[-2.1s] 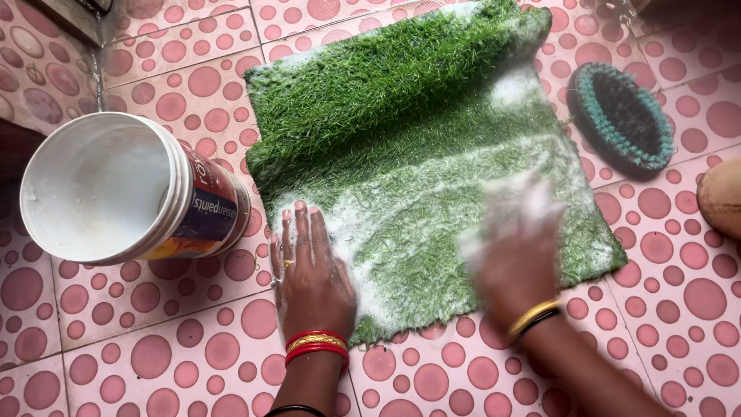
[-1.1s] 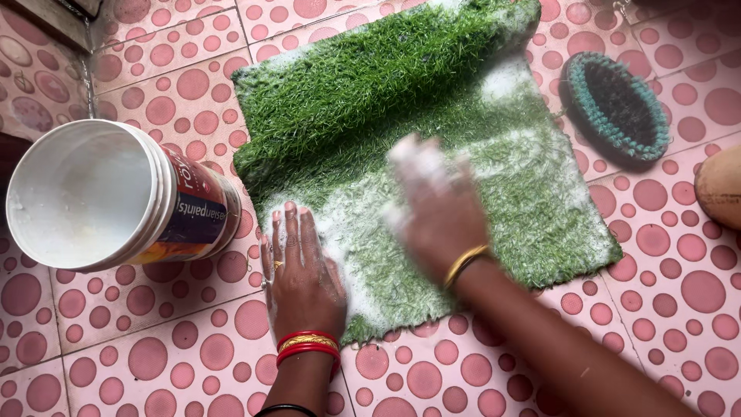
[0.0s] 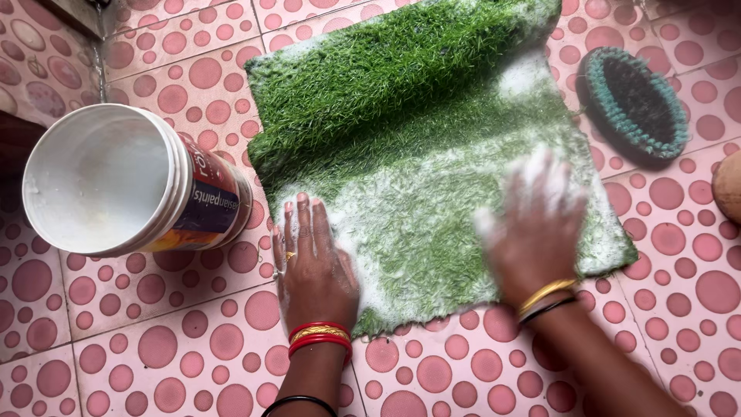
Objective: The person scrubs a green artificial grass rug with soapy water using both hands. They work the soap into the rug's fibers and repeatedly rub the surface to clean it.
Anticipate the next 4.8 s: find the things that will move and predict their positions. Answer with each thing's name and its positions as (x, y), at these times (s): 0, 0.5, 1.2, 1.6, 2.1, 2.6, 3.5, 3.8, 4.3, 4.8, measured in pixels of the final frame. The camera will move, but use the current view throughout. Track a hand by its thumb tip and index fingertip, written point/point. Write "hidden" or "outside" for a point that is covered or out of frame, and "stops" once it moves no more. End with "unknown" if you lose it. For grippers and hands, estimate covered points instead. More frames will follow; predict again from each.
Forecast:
right hand: (485, 207)/(521, 156) (466, 168)/(494, 116) (486, 173)/(513, 121) (381, 269)/(384, 213) (527, 171)/(559, 121) (406, 240)/(414, 181) (492, 251)/(500, 199) (451, 197)/(490, 146) (466, 267)/(468, 253) (394, 224)/(387, 174)

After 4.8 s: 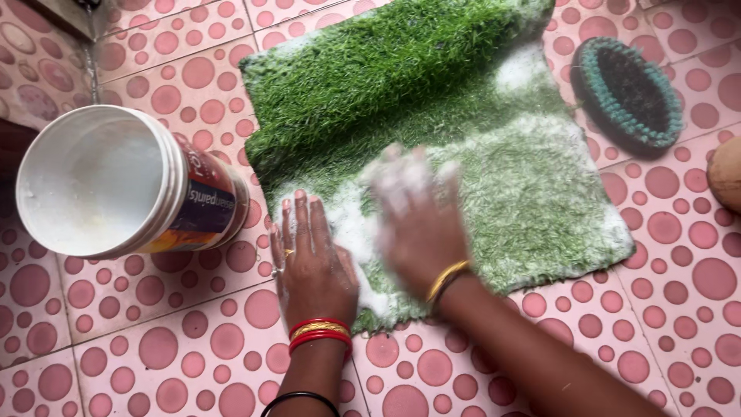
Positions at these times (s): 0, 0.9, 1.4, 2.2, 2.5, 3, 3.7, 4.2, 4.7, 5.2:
left hand: (337, 249)/(311, 196) (330, 254)/(310, 196) (336, 254)/(313, 196) (353, 220)/(307, 167) (398, 277)/(395, 216) (390, 249)/(397, 191) (382, 237)/(356, 181) (380, 231)/(359, 178) (381, 230)/(363, 171) (391, 305)/(401, 241)
right hand: (389, 221)/(381, 171) (362, 241)/(357, 189) (433, 218)/(466, 167) (432, 225)/(438, 172) (433, 223)/(436, 172) (430, 228)/(435, 171) (431, 225)/(436, 174) (429, 225)/(434, 173) (433, 223)/(437, 171) (426, 227)/(432, 173)

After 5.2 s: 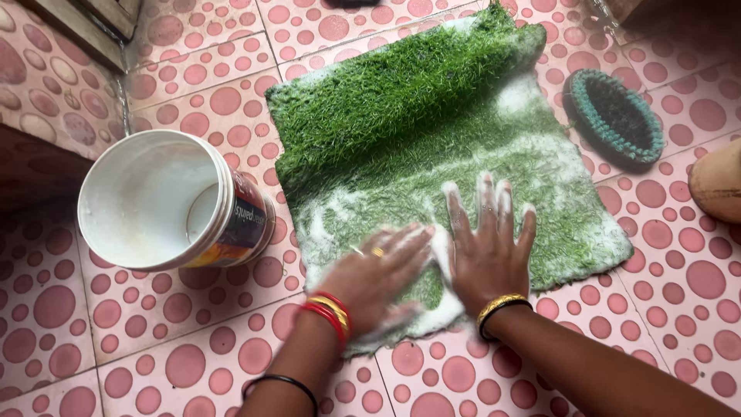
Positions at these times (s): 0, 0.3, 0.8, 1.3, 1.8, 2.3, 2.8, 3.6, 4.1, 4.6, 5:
left hand: (425, 308)/(432, 249) (407, 232)/(363, 190) (400, 241)/(374, 186) (431, 230)/(383, 197) (442, 215)/(382, 183) (442, 214)/(382, 182) (445, 212)/(382, 179) (440, 217)/(384, 181) (437, 214)/(381, 180) (437, 219)/(381, 184) (439, 211)/(383, 182)
right hand: (453, 236)/(457, 187) (456, 234)/(463, 188) (455, 234)/(460, 186) (469, 240)/(458, 188) (523, 157)/(538, 129) (566, 154)/(582, 129) (474, 195)/(487, 182) (504, 177)/(516, 157) (516, 173)/(530, 157) (522, 170)/(529, 160) (472, 201)/(480, 187)

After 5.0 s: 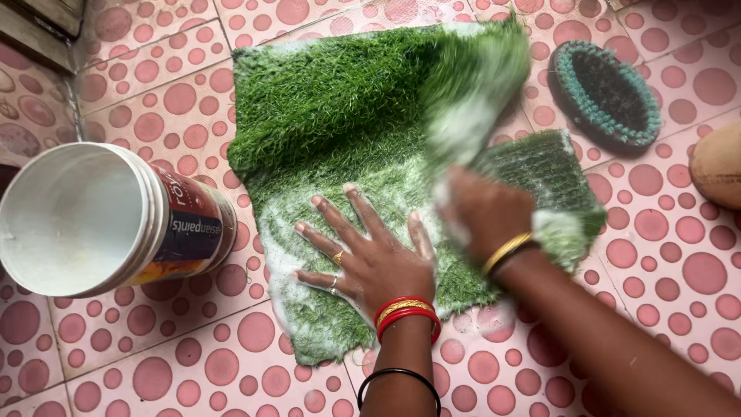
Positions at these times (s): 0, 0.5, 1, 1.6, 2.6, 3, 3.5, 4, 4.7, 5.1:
right hand: (449, 199)/(457, 184) (444, 207)/(458, 196) (433, 217)/(447, 207) (449, 216)/(456, 196) (425, 232)/(439, 216) (464, 202)/(479, 184) (476, 181)/(495, 166) (484, 172)/(497, 162) (429, 229)/(437, 200) (473, 186)/(487, 170)

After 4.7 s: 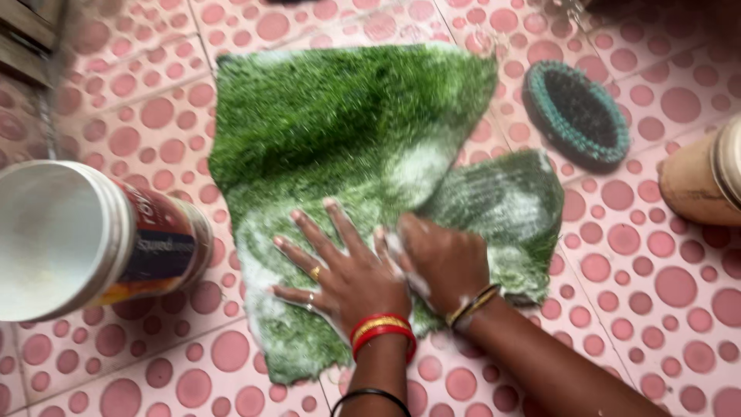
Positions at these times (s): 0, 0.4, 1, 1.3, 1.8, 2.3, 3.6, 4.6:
right hand: (405, 243)/(412, 214) (449, 200)/(461, 184) (420, 247)/(425, 232) (478, 192)/(491, 181) (451, 220)/(466, 200) (428, 238)/(435, 228) (471, 191)/(487, 175) (414, 268)/(429, 255)

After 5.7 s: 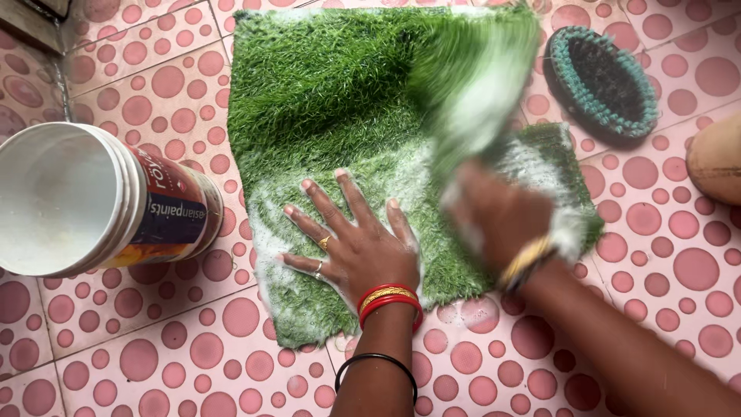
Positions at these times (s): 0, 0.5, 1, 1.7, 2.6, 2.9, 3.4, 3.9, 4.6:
right hand: (451, 195)/(467, 182) (485, 154)/(504, 148) (433, 208)/(443, 199) (438, 187)/(448, 182) (502, 135)/(520, 127) (407, 224)/(420, 209) (457, 171)/(480, 154) (453, 143)/(476, 132) (538, 134)/(566, 139)

